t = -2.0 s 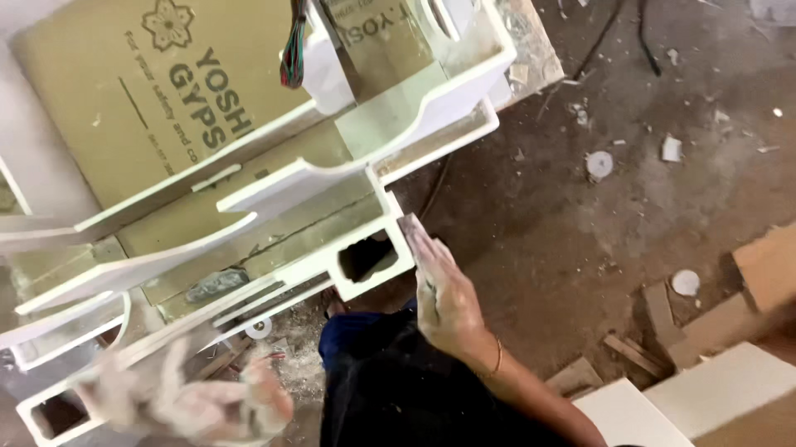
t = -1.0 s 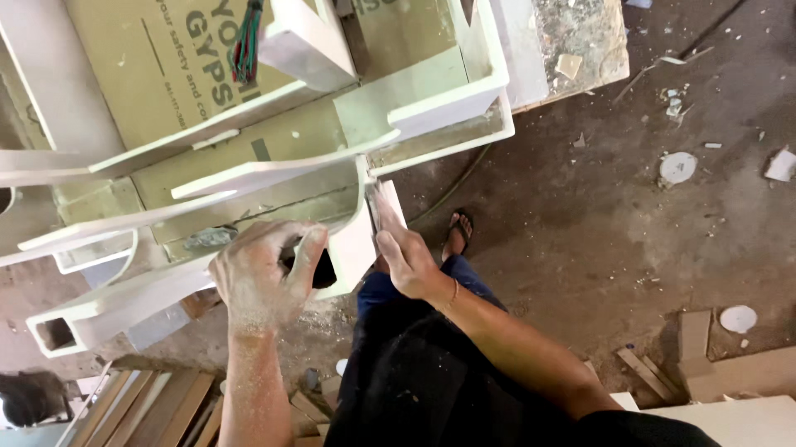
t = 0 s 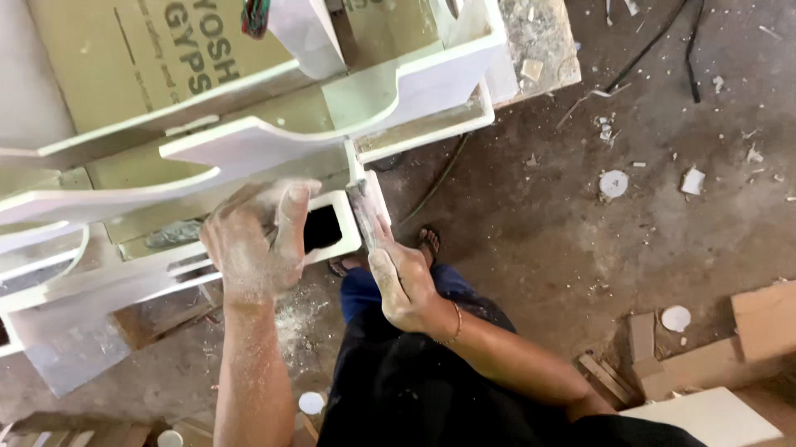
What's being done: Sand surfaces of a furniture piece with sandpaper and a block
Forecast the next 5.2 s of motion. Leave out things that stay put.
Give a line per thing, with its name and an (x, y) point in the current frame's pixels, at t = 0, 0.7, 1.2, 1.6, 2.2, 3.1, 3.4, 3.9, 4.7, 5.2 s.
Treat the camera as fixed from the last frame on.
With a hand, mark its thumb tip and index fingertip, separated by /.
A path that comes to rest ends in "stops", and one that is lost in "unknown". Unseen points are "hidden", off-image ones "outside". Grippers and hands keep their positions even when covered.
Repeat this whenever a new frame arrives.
dusty folded sandpaper: (362, 205) (362, 205) (399, 220) (391, 240) (390, 244) (263, 299) (302, 299) (273, 337) (162, 298) (82, 296)
left hand: (302, 183)/(310, 215) (294, 325)/(232, 275) (309, 282)/(294, 243) (261, 366)/(246, 268) (282, 317)/(303, 275) (179, 354)/(181, 336) (218, 345)/(220, 328) (275, 325)/(268, 309) (33, 398)/outside (14, 355)/outside
right hand: (374, 236)/(357, 208) (374, 238)/(357, 217) (402, 237)/(386, 221) (401, 228)/(389, 227) (406, 237)/(409, 232) (246, 309)/(257, 277) (308, 306)/(317, 287) (265, 354)/(260, 337) (141, 311)/(141, 309) (82, 309)/(80, 278)

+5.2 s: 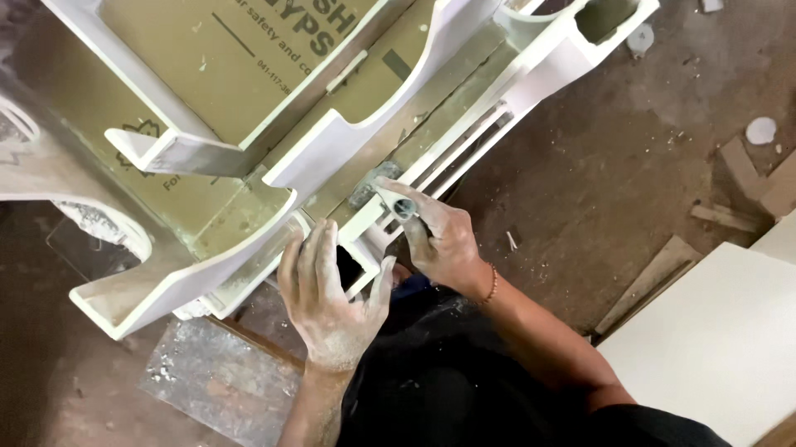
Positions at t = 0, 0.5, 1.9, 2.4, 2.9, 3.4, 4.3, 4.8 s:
dusty folded sandpaper: (397, 201) (396, 210) (403, 179) (424, 138) (451, 133) (455, 142) (443, 136) (443, 143)
right hand: (403, 213)/(386, 187) (417, 210)/(398, 180) (428, 190)/(406, 167) (447, 151)/(443, 148) (462, 148)/(470, 126) (453, 139)/(459, 151) (437, 138)/(469, 168) (435, 139)/(466, 166)

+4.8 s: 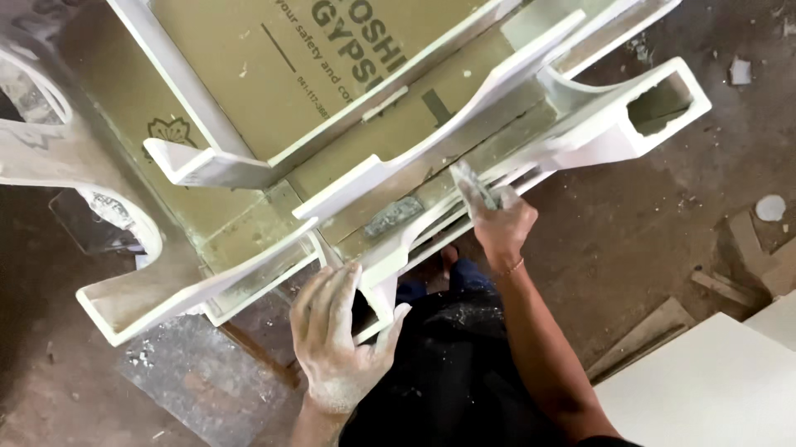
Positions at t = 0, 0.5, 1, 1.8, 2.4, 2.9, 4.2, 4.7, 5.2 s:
dusty folded sandpaper: (469, 183) (466, 179) (479, 175) (549, 154) (484, 174) (474, 160) (406, 178) (415, 175) (411, 170)
right hand: (462, 178)/(488, 209) (468, 171)/(482, 203) (478, 173)/(485, 197) (529, 157)/(537, 185) (498, 182)/(499, 195) (469, 165)/(472, 173) (408, 161)/(423, 194) (403, 153)/(408, 166) (410, 151)/(413, 175)

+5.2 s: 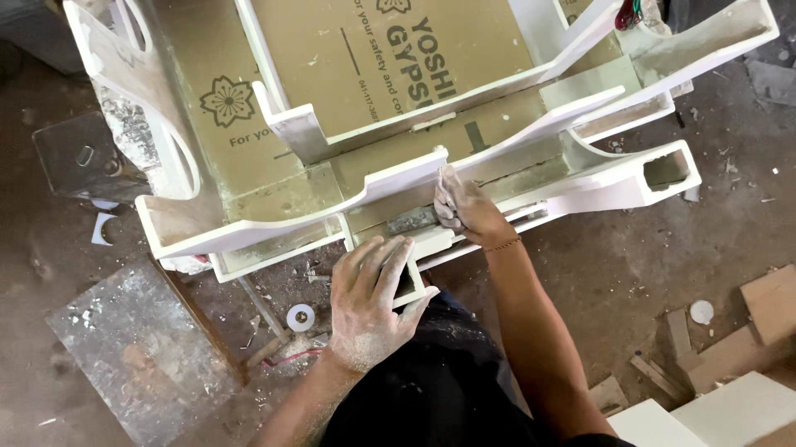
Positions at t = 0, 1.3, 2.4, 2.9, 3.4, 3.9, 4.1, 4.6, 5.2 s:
dusty folded sandpaper: (444, 190) (454, 195) (488, 261) (456, 296) (438, 301) (471, 298) (550, 313) (597, 326) (618, 361)
left hand: (435, 285)/(406, 243) (232, 299)/(210, 277) (141, 287)/(147, 225) (250, 288)/(200, 275) (374, 371)/(336, 287) (417, 330)/(371, 290) (466, 334)/(401, 298) (549, 340)/(467, 324) (635, 354)/(618, 338)
right hand: (447, 173)/(445, 194) (447, 171)/(452, 205) (485, 252)/(482, 234) (453, 290)/(456, 274) (426, 287)/(437, 274) (468, 312)/(473, 296) (544, 315)/(553, 296) (596, 325)/(596, 319) (618, 358)/(603, 354)

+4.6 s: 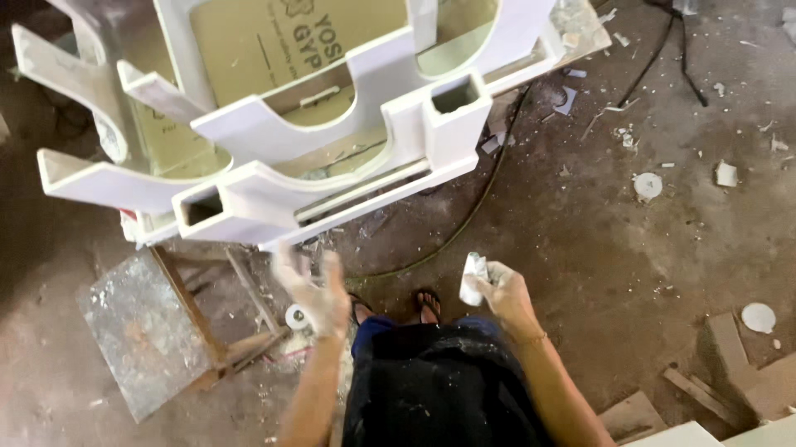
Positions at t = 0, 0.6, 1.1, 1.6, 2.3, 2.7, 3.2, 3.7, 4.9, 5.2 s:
dusty folded sandpaper: (474, 278) (464, 301) (471, 268) (469, 178) (489, 103) (496, 110) (511, 150) (494, 150) (451, 156) (446, 152)
left hand: (315, 248)/(255, 240) (471, 289)/(471, 280) (474, 264)/(467, 262) (451, 183)/(439, 158) (468, 116)/(441, 73) (474, 122)/(442, 73) (467, 109)/(443, 65) (464, 120)/(489, 82) (472, 83)/(489, 65) (453, 84)/(482, 75)
right hand: (470, 276)/(475, 272) (463, 297)/(455, 297) (473, 267)/(479, 267) (474, 192)/(464, 188) (490, 126)/(490, 113) (504, 126)/(495, 114) (513, 161)/(510, 153) (484, 156)/(487, 153) (436, 160)/(438, 153) (431, 157)/(426, 157)

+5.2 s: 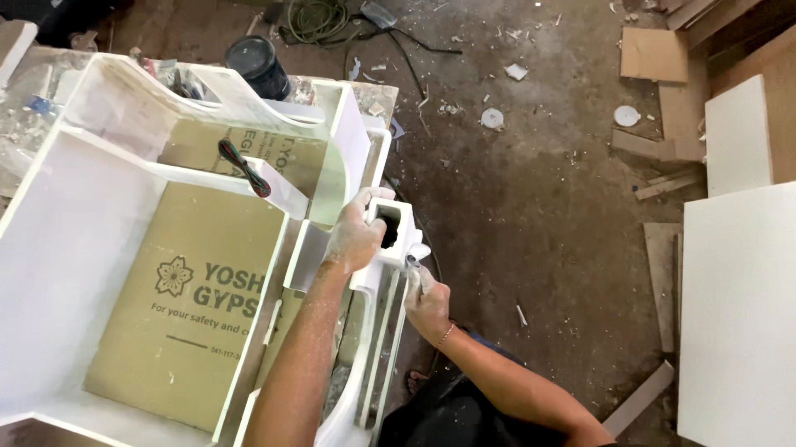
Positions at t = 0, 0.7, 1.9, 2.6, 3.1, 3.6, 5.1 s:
dusty folded sandpaper: (415, 258) (418, 258) (421, 242) (423, 254) (409, 267) (417, 231) (413, 261)
left hand: (378, 220)/(388, 195) (377, 219)/(393, 197) (382, 226)/(388, 203) (365, 242)/(383, 212) (368, 236)/(385, 211) (374, 236)/(387, 212) (377, 225)/(380, 202)
right hand: (412, 273)/(407, 275) (413, 269)/(410, 268) (428, 225)/(418, 227) (426, 240)/(421, 249) (410, 248)/(419, 229) (412, 221)/(415, 196) (418, 262)/(406, 263)

